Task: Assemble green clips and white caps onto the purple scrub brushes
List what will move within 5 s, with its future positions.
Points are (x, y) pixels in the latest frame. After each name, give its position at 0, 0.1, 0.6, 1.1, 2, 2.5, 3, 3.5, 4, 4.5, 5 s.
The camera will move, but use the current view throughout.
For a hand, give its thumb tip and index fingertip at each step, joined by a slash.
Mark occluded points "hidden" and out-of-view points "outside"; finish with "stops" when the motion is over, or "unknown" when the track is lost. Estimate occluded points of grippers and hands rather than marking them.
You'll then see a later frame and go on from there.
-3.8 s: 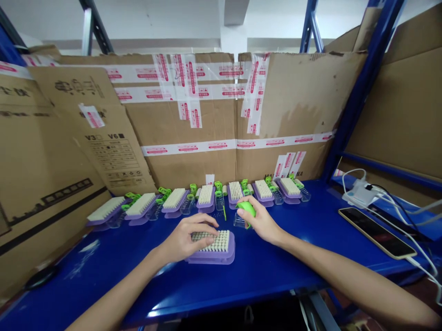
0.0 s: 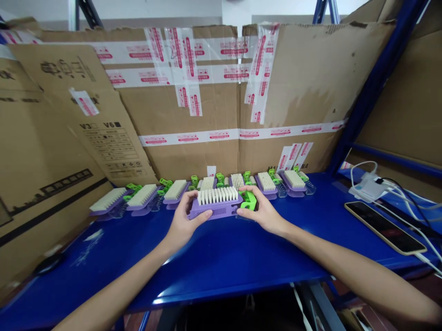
purple scrub brush with white bristles: (215, 203) (216, 205) (217, 207) (220, 209) (221, 215) (223, 218) (223, 216) (221, 212) (221, 219) (224, 218) (221, 213)
green plastic clip: (249, 200) (248, 202) (248, 207) (250, 208) (249, 216) (247, 223) (245, 223) (232, 228) (227, 241) (226, 240) hidden
left hand: (211, 209)/(200, 196) (212, 211)/(201, 196) (213, 214)/(203, 198) (214, 216)/(208, 200) (218, 229)/(216, 206) (219, 232)/(216, 207) (220, 228)/(213, 202) (215, 216)/(204, 192) (218, 226)/(206, 196) (215, 221)/(206, 193) (207, 203)/(204, 192)
right hand: (236, 211)/(240, 192) (235, 214)/(240, 191) (234, 221)/(236, 195) (236, 222)/(237, 196) (233, 232)/(234, 202) (231, 239)/(231, 204) (231, 235)/(232, 201) (230, 235)/(231, 199) (228, 235)/(232, 218) (230, 234)/(232, 217) (233, 224)/(233, 216)

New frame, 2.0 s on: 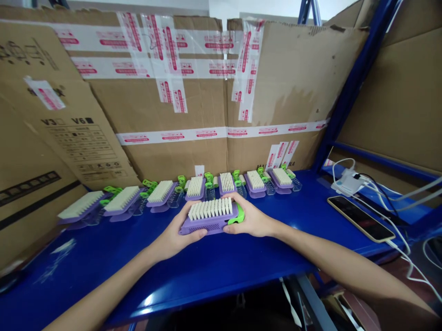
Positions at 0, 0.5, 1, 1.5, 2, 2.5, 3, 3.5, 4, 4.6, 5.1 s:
green plastic clip: (238, 215) (236, 223) (233, 223) (221, 229) (216, 242) (214, 242) hidden hidden hidden hidden hidden
left hand: (206, 231)/(203, 206) (207, 234)/(204, 208) (207, 229)/(201, 203) (202, 218)/(191, 193) (206, 228)/(193, 197) (202, 223)/(193, 194) (193, 205)/(191, 192) (210, 224)/(201, 196) (202, 220)/(195, 202) (204, 223)/(208, 206) (203, 223)/(209, 205)
right hand: (222, 233)/(222, 202) (219, 240)/(220, 204) (219, 236)/(220, 201) (218, 236)/(219, 199) (217, 235)/(221, 218) (218, 235)/(221, 217) (222, 225)/(221, 217) (225, 217)/(222, 203) (224, 223)/(213, 204) stops

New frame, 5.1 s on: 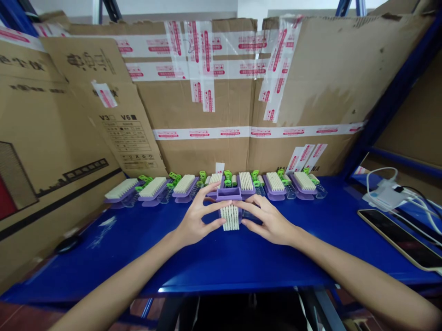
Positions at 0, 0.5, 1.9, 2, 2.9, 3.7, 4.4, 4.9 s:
left hand: (223, 217)/(230, 201) (225, 219)/(231, 200) (217, 206)/(219, 205) (218, 207)/(220, 203) (219, 208)/(221, 203) (220, 210)/(220, 213) (222, 213)/(221, 219) (218, 210)/(221, 203)
right hand: (243, 220)/(232, 203) (245, 218)/(233, 202) (245, 218)/(235, 201) (245, 218)/(234, 201) (245, 217)/(237, 206) (245, 217)/(239, 211) (244, 218)/(239, 214) (242, 225)/(241, 224)

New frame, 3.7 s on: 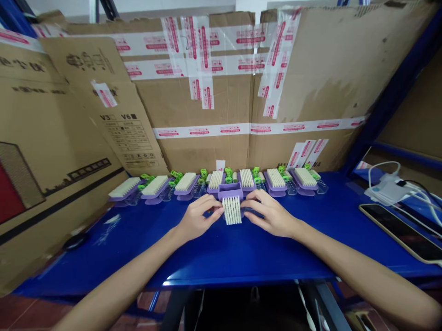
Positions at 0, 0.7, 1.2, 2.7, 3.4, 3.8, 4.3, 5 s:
purple scrub brush with white bristles: (231, 204) (231, 205) (231, 206) (192, 186) (223, 211) stops
left hand: (222, 208)/(222, 210) (224, 211)/(222, 216) (220, 208)/(222, 201) (182, 177)/(188, 178) (227, 215)/(217, 194) (226, 219)/(218, 193) (201, 205)/(213, 190) (212, 201)/(215, 200)
right hand: (246, 214)/(240, 209) (245, 215)/(240, 212) (244, 222)/(242, 221) (250, 204)/(247, 200) (248, 212)/(247, 200) (252, 212)/(250, 203) (249, 211)/(250, 203) (263, 189)/(259, 188)

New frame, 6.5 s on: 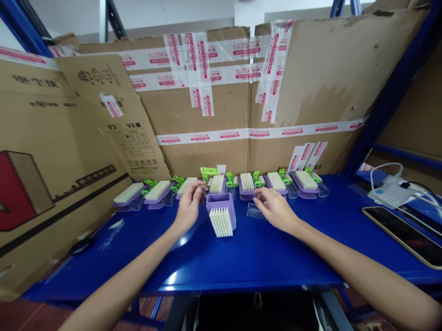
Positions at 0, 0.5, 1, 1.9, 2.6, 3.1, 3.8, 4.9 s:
flat green plate with metal spring: (209, 173) (185, 167) (187, 168) (188, 170) (187, 171) (176, 168) (158, 177) (172, 185)
left hand: (202, 187)/(205, 186) (192, 182)/(198, 187) (196, 185)/(202, 185) (193, 186)/(199, 185) (196, 187)/(199, 186) (190, 187)/(192, 182) (191, 196)/(182, 187) (192, 204)/(186, 198)
right hand: (256, 199)/(253, 197) (255, 199)/(253, 198) (255, 199)/(253, 198) (254, 201)/(252, 198) (255, 200)/(252, 198) (255, 200)/(252, 197) (249, 209)/(242, 199) (245, 223)/(230, 216)

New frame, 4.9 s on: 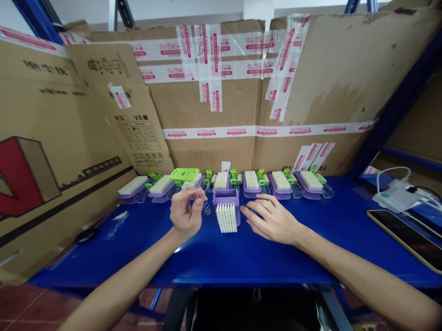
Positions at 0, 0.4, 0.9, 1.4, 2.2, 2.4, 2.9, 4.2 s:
flat green plate with metal spring: (185, 176) (183, 172) (191, 173) (227, 172) (198, 186) (202, 180) (216, 175) (232, 195)
left hand: (200, 198)/(194, 191) (207, 198)/(196, 193) (213, 201)/(198, 192) (214, 203)/(207, 185) (215, 193)/(214, 185) (218, 192)/(212, 185) (223, 192)/(220, 185) (226, 200)/(226, 187)

